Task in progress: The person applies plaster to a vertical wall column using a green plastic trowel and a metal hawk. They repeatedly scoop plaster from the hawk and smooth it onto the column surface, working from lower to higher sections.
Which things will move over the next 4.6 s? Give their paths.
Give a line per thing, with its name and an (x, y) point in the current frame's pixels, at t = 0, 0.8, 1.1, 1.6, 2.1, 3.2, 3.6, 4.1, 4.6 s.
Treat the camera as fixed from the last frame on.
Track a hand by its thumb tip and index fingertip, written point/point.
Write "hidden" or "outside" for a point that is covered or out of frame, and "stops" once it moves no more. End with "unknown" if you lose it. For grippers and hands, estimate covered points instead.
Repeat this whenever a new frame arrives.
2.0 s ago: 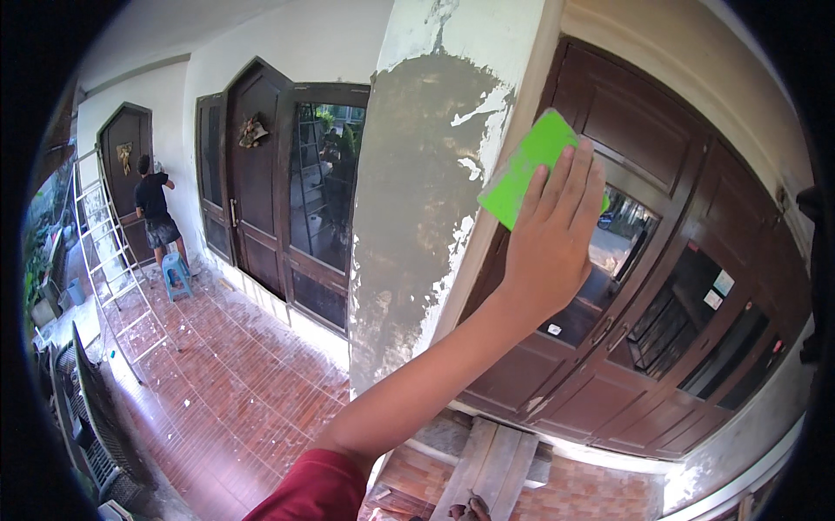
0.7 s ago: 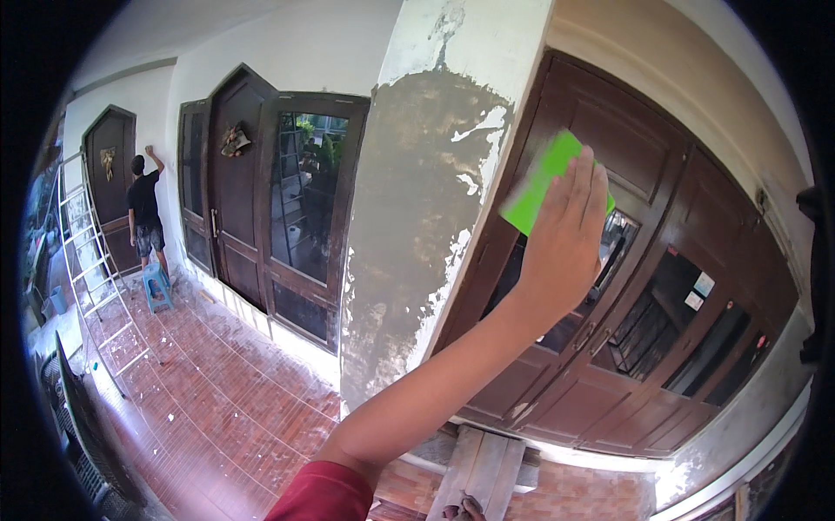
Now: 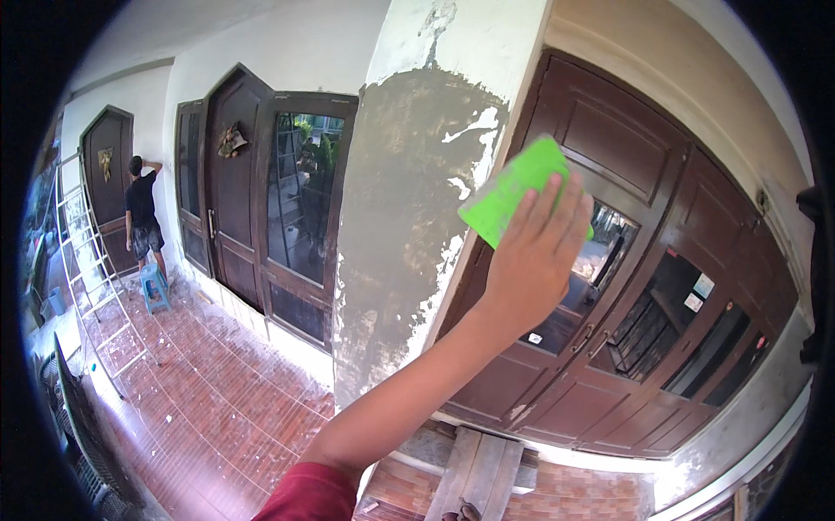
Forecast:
green plastic trowel: (522, 195) (509, 153) (435, 188) (500, 166) (377, 113) (485, 109) (399, 114) (504, 142) (365, 153)
left hand: (553, 251)/(581, 197) (551, 201)/(558, 127) (457, 237)/(476, 161) (539, 209)/(547, 134) (410, 120)/(399, 69) (525, 141)/(520, 72) (435, 152)/(432, 76) (536, 172)/(532, 103) (327, 142)/(335, 109)
right hand: (471, 506)/(458, 506) (468, 501)/(443, 507) (463, 499)/(439, 506) (466, 498)/(445, 505) (463, 498)/(448, 500) (470, 501)/(448, 506) (459, 502)/(439, 512) (470, 503)/(449, 507) (470, 506)/(449, 509)

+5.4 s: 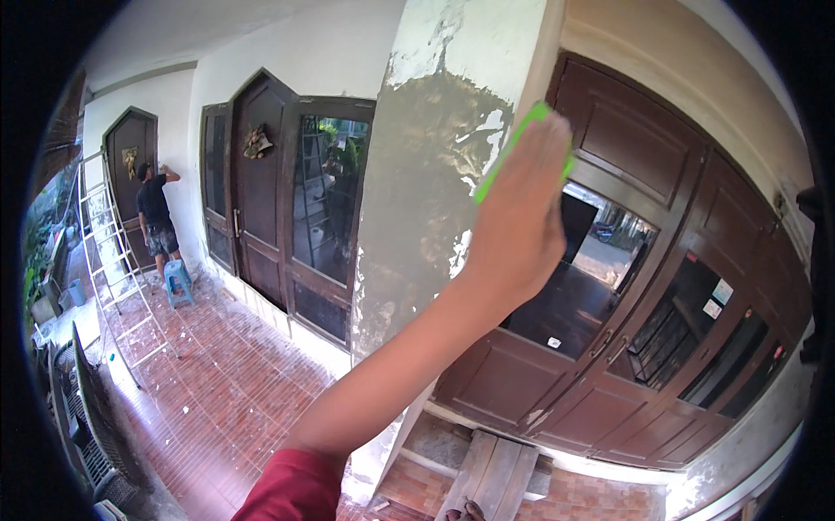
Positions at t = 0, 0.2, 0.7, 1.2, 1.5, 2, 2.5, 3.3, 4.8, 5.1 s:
green plastic trowel: (522, 154) (408, 132) (526, 152) (388, 124) (469, 136) (402, 127) (542, 157) (520, 177) (455, 186) (548, 259)
left hand: (542, 199)/(557, 127) (425, 164)/(421, 103) (565, 202)/(579, 129) (417, 130)/(404, 85) (510, 168)/(512, 105) (434, 143)/(424, 84) (584, 204)/(592, 128) (557, 220)/(568, 154) (493, 226)/(500, 165) (563, 314)/(576, 248)

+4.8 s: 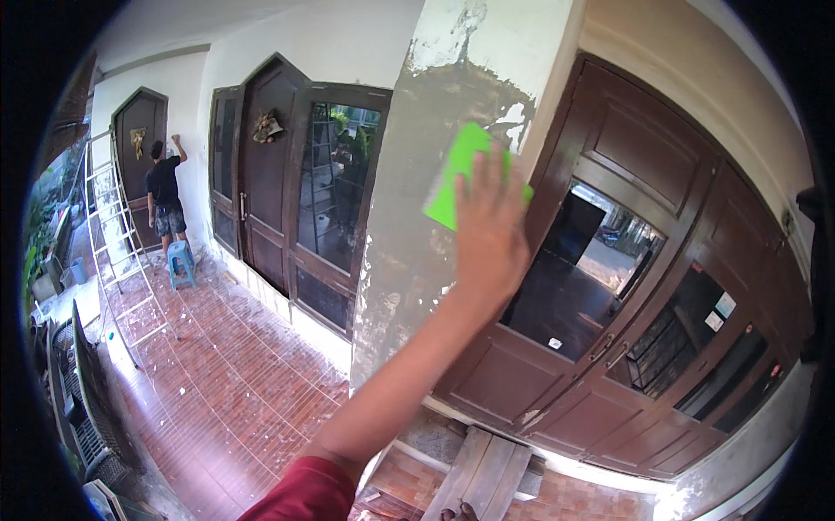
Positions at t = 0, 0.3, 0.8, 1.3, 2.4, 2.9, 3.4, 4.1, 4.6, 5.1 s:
green plastic trowel: (470, 178) (561, 257) (377, 353) (370, 457) (388, 464) (389, 468) (387, 478) (379, 474) (368, 355) (454, 118)
plastic bag of grey plaster: (455, 513) (449, 512) outside (463, 498) (461, 502) (466, 493) (473, 476) (479, 479) (455, 496) (462, 499)
left hand: (506, 221)/(516, 160) (572, 314)/(591, 248) (328, 350)/(344, 326) (341, 446)/(350, 435) (365, 443)/(375, 435) (367, 448)/(377, 440) (365, 456)/(377, 448) (352, 456)/(366, 445) (334, 365)/(343, 336) (465, 144)/(455, 93)
right hand: (471, 503)/(453, 507) (465, 502)/(447, 506) (458, 500)/(455, 494) (447, 501)/(438, 490) (467, 512)/(466, 495) (472, 503)/(466, 483) (474, 482)/(481, 472) (472, 462)/(459, 456) (442, 492)/(438, 482) (453, 501)/(447, 489)

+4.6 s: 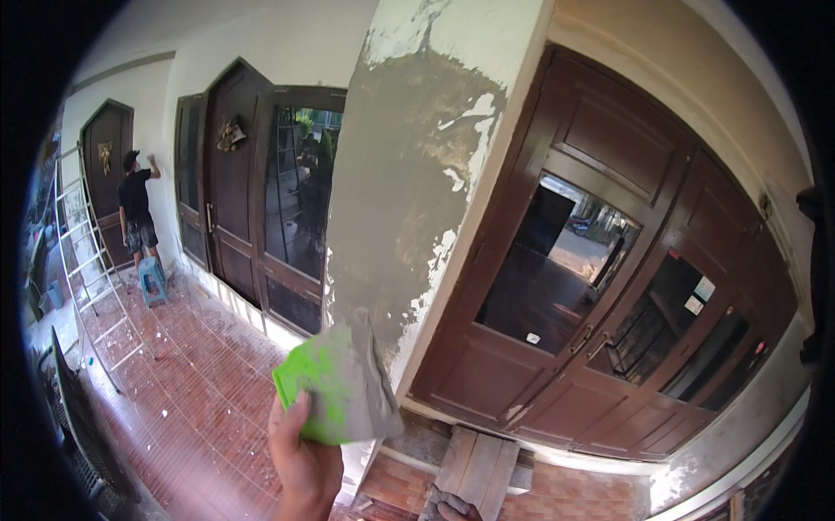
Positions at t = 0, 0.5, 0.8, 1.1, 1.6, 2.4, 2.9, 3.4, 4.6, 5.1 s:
green plastic trowel: (337, 383) (414, 113) (485, 137) (516, 163) (476, 141) (516, 176) (406, 183) (481, 141) (436, 123) (504, 122)
plastic bag of grey plaster: (446, 507) (454, 509) (468, 506) (478, 506) (490, 503) (497, 504) (508, 498) (497, 499) (505, 499) (511, 498)
left hand: (301, 398)/(308, 363) (427, 143)/(414, 84) (514, 174)/(518, 109) (538, 200)/(556, 141) (496, 165)/(501, 107) (530, 207)/(550, 156) (353, 199)/(344, 151) (501, 159)/(512, 106) (444, 159)/(435, 106) (495, 166)/(521, 108)
right hand: (433, 505)/(427, 494) (445, 512)/(438, 500) (457, 510)/(450, 501) (470, 510)/(461, 501) (483, 507)/(475, 499) (493, 502)/(485, 497) (507, 504)/(498, 496) (494, 502)/(484, 496) (503, 502)/(495, 494) (509, 499)/(501, 491)

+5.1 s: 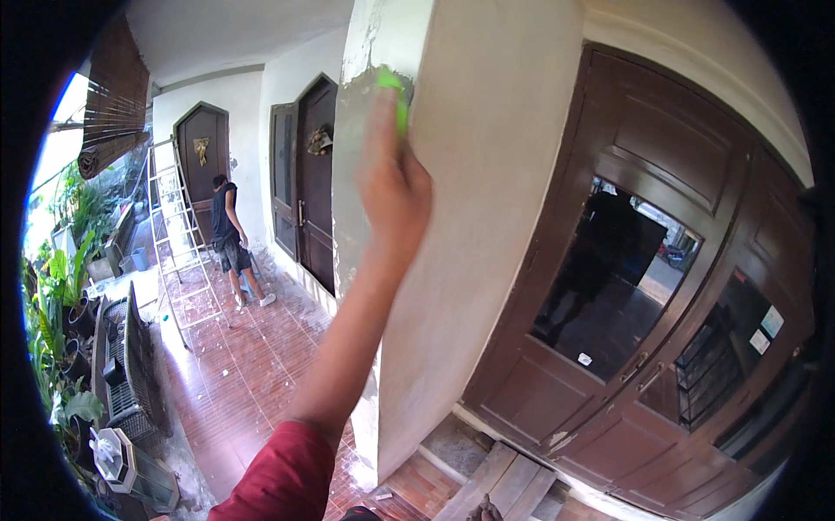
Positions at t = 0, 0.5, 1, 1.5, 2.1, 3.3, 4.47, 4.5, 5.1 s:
green plastic trowel: (390, 104) (441, 115) (387, 82) (413, 94) (451, 104) (426, 111) (407, 141) (391, 138) (427, 160)
plastic bag of grey plaster: (485, 511) (485, 507) (494, 510) (495, 512) (497, 515) hidden outside outside (436, 517)
left hand: (402, 139)/(394, 90) (458, 147)/(454, 93) (388, 88)/(384, 50) (415, 133)/(408, 80) (452, 142)/(456, 87) (443, 146)/(450, 97) (433, 181)/(416, 120) (421, 179)/(403, 120) (457, 214)/(449, 146)
right hand: (481, 510)/(480, 500) (482, 509)/(482, 497) (489, 513)/(488, 506) (491, 517)/(490, 510) (494, 519)/(492, 512) unknown

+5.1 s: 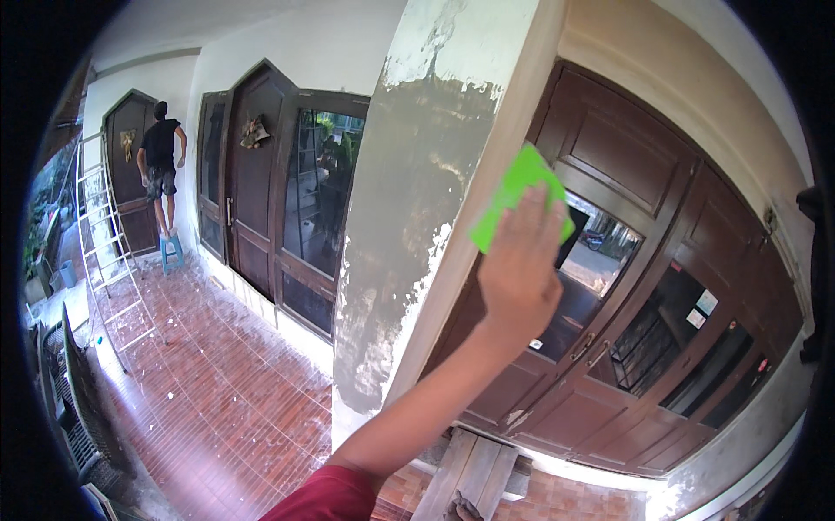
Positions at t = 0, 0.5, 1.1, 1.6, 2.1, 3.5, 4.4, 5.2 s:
green plastic trowel: (519, 202) (448, 132) (408, 140) (485, 208) (460, 156) (459, 173) (530, 179) (435, 310)
plastic bag of grey plaster: (458, 508) (452, 510) (445, 504) (447, 501) (478, 497) (506, 488) (490, 484) (490, 473)
left hand: (538, 252)/(555, 200) (469, 170)/(488, 117) (434, 170)/(437, 120) (501, 262)/(524, 213) (489, 170)/(477, 121) (462, 196)/(482, 160) (533, 217)/(562, 179) (432, 345)/(401, 310)
right hand: (455, 505)/(453, 495) (450, 506)/(450, 499) (442, 501)/(437, 492) (446, 497)/(440, 489) (474, 490)/(469, 482) (506, 487)/(503, 490) (493, 483)/(487, 479) (473, 469)/(472, 456)

